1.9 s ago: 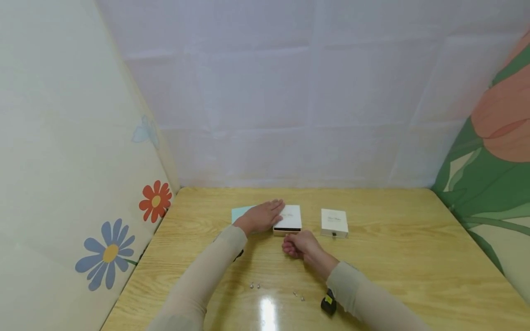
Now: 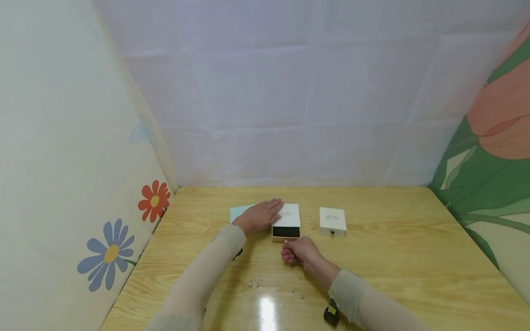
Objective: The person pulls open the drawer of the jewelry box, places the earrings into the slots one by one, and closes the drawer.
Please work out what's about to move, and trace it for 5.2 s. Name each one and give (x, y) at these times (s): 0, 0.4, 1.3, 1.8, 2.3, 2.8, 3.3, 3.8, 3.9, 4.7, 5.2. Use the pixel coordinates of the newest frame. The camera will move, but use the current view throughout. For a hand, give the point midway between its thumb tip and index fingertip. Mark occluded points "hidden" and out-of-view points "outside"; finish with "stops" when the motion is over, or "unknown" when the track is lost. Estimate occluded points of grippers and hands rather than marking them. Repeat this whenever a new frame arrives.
right hand: (287, 250) (288, 251) (288, 255) (288, 256) (288, 258) (287, 261) (287, 262) (290, 268) (292, 270) (291, 284) (293, 289)

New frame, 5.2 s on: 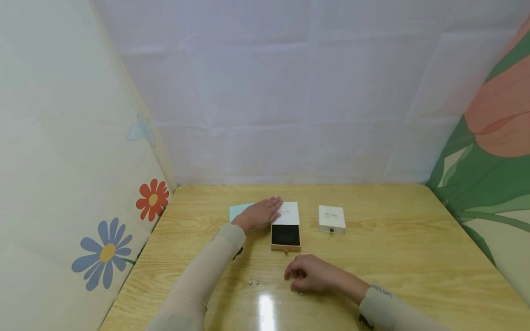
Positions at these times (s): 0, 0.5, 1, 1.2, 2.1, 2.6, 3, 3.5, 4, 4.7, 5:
small silver earring: hidden hidden (292, 284) (292, 283) (290, 272) (290, 261) (287, 251) (286, 247) (284, 240) (281, 235) (280, 234)
right hand: (293, 287) (295, 290) (297, 288) (297, 287) (294, 275) (294, 263) (292, 254) (290, 252) (287, 245) (286, 239) (284, 239)

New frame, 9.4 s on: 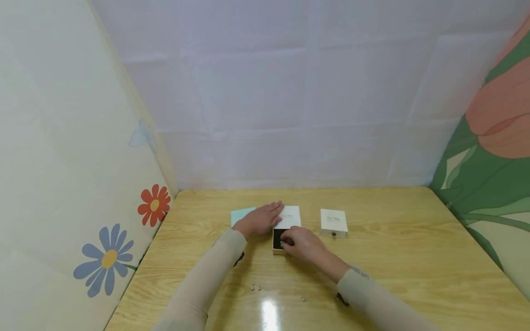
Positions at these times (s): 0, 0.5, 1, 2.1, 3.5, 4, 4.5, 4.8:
small silver earring: (304, 299) (304, 299) (304, 299) (304, 299) (303, 297) (303, 296) (301, 293) (300, 288)
right hand: (285, 246) (289, 249) (297, 264) (306, 298) (308, 303) (308, 302) (305, 299) (305, 295)

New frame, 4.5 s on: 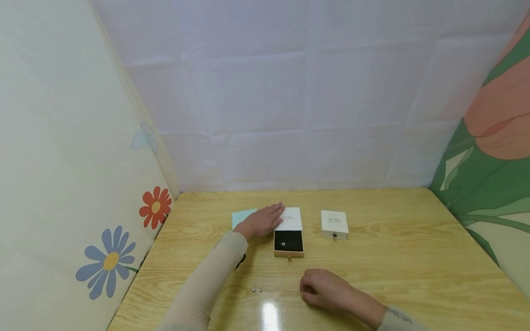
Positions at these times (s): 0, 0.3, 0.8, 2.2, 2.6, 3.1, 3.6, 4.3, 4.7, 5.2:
small silver earring: (302, 294) (301, 289) (302, 273) (298, 248) (297, 245) stops
right hand: (307, 300) (307, 296) (310, 279) (303, 251) stops

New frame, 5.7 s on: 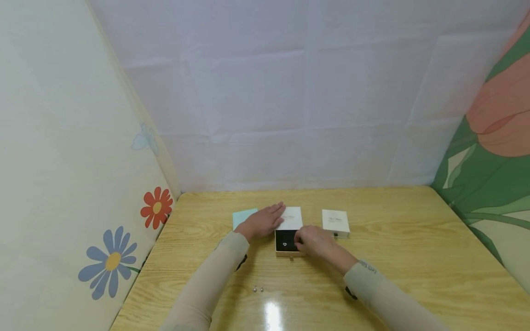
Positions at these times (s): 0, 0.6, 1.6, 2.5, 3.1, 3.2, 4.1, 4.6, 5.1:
right hand: (302, 249) (301, 249) (299, 243) (295, 264) (293, 263) (292, 263) (291, 260) (291, 256) (291, 253)

